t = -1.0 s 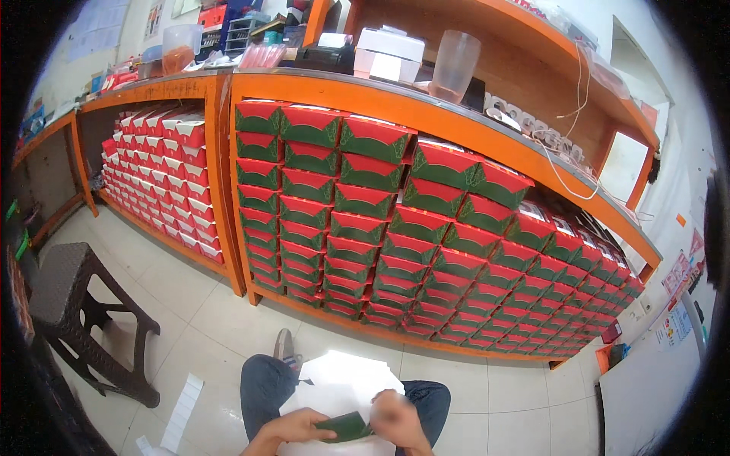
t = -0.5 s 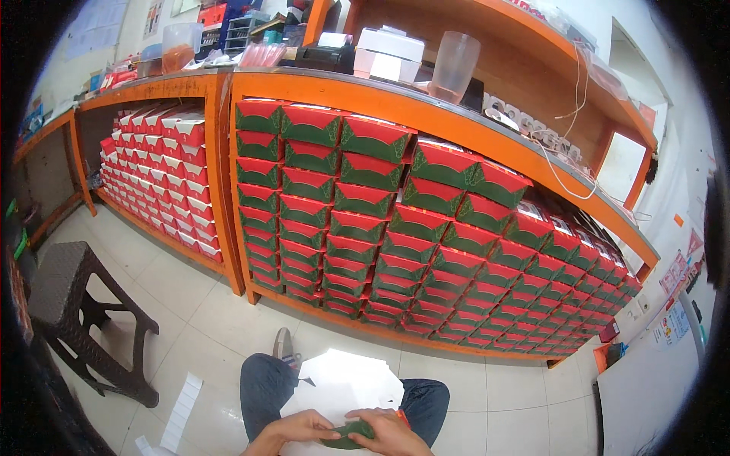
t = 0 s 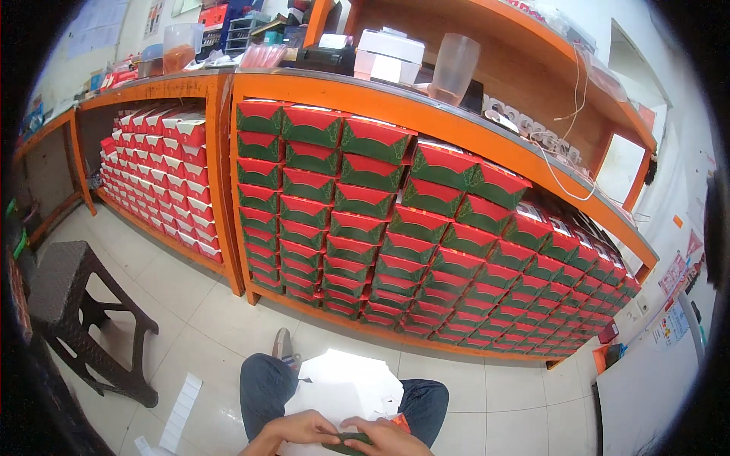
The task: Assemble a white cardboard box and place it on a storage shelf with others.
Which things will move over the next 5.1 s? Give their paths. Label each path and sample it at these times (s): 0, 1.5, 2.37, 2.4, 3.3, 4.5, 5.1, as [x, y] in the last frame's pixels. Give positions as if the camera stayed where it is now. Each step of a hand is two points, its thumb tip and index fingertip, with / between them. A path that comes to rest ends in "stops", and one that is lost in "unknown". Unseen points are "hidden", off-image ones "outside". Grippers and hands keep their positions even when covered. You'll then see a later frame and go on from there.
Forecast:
red, green and white cardboard box: [351, 442] [363, 400] [348, 423] [347, 422] [553, 259] hidden hidden
stack of flat white box blanks: [344, 385] [344, 385] [344, 385] [344, 385] [421, 400] [360, 415] [476, 357]
left hand: [341, 438]/[344, 438] [365, 391]/[363, 375] [355, 411]/[359, 383] [354, 408]/[355, 379] [369, 363]/[380, 358] [309, 423]/[294, 415] [192, 419]/[190, 417]
right hand: [351, 437]/[352, 431] [382, 412]/[381, 383] [376, 398]/[367, 386] [376, 397]/[368, 387] [539, 313]/[576, 301] [375, 431]/[399, 427] [538, 405]/[551, 386]

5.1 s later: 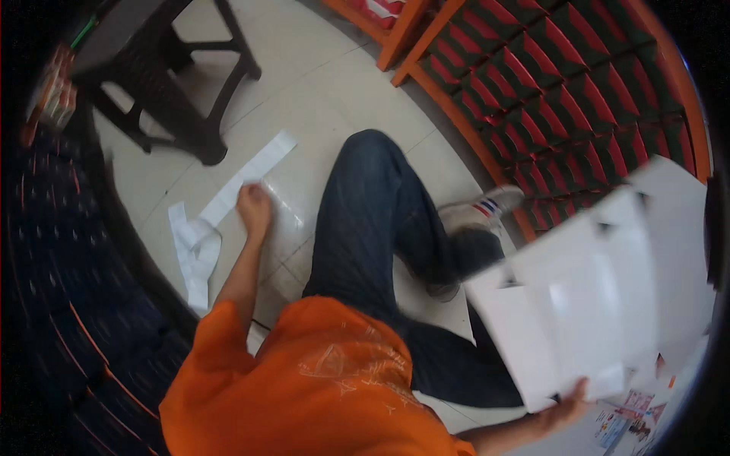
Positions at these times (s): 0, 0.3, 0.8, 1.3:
left hand: [266, 191]/[263, 188] [259, 235]/[255, 234] [321, 180]/[317, 178] [478, 122]/[470, 130]

